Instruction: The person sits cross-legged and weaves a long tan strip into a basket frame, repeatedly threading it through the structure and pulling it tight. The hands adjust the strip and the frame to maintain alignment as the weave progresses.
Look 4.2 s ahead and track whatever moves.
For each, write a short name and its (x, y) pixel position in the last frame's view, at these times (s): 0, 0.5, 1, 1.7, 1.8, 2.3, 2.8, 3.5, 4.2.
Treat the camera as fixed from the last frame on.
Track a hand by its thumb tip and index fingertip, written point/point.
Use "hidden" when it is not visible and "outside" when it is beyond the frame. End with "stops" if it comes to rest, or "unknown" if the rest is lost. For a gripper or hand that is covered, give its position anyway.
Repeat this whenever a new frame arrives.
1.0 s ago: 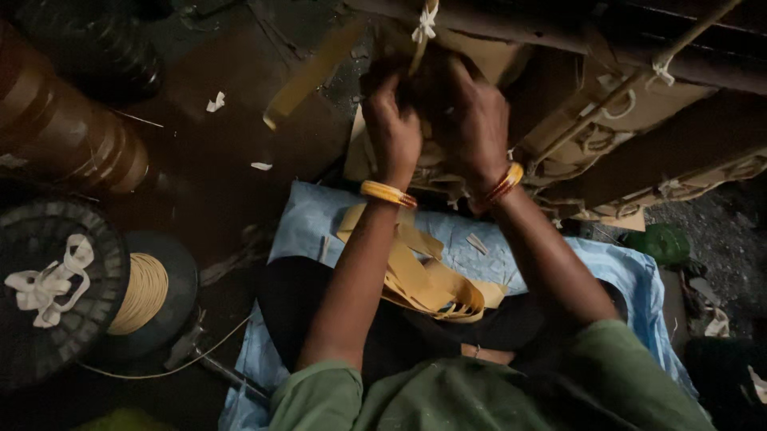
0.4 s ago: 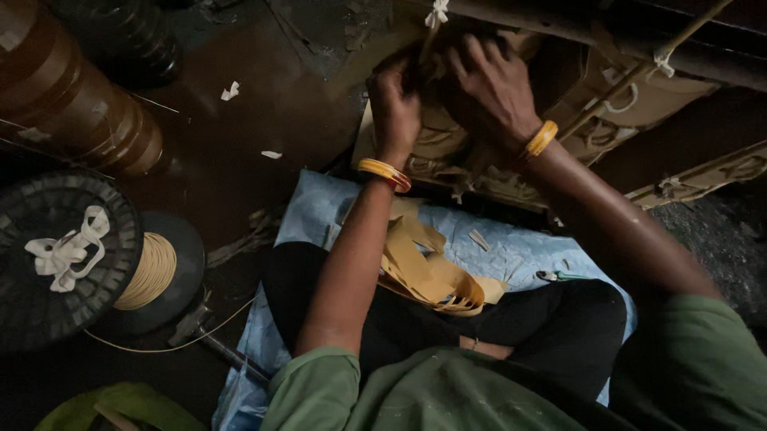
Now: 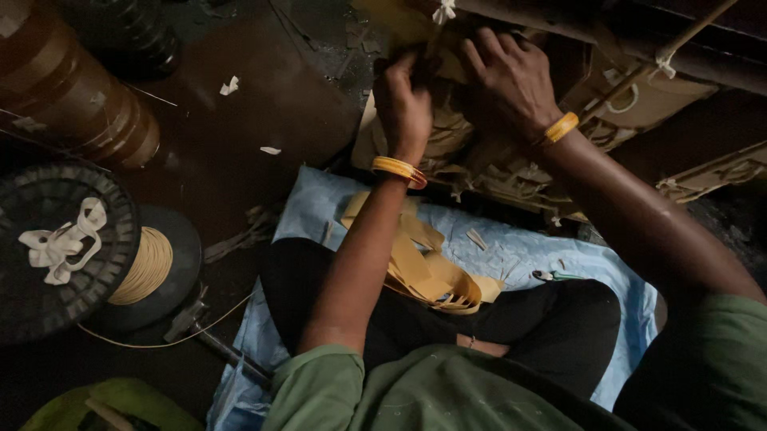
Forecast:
long tan paper strip: (405, 24) (475, 67) (481, 106) (502, 130) (502, 132) (516, 158) (528, 164) (371, 91) outside
left hand: (418, 81)/(407, 54) (428, 78)/(414, 59) (432, 87)/(419, 61) (428, 78)/(411, 61) (427, 78)/(410, 61) (425, 73)/(418, 59) (424, 78)/(417, 65) (414, 135)/(414, 119) (396, 85)/(396, 63)
right hand: (473, 88)/(472, 48) (512, 117)/(507, 67) (497, 136)/(505, 113) (563, 167)/(565, 139) (561, 161)/(553, 119) (549, 200)/(540, 188) (561, 192)/(548, 162) (340, 148)/(328, 132) (426, 61)/(445, 50)

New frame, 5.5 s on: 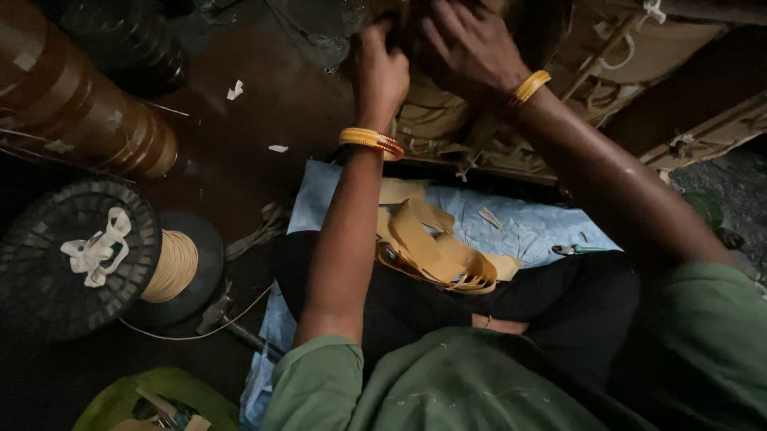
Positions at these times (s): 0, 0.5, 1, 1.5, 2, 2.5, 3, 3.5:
long tan paper strip: hidden (437, 42) (484, 74) (364, 46) (306, 73) (308, 73) (336, 11) (377, 5)
left hand: (398, 43)/(385, 13) (408, 45)/(394, 19) (409, 46)/(396, 27) (423, 103)/(412, 83) (387, 66)/(382, 47) (394, 58)/(389, 39) (389, 43)/(379, 22) (405, 48)/(392, 23)
right hand: (436, 57)/(429, 12) (459, 75)/(460, 24) (519, 115)/(520, 91) (343, 93)/(350, 87) (422, 38)/(434, 23) (429, 52)/(432, 14) (421, 42)/(431, 16) (446, 63)/(443, 10)

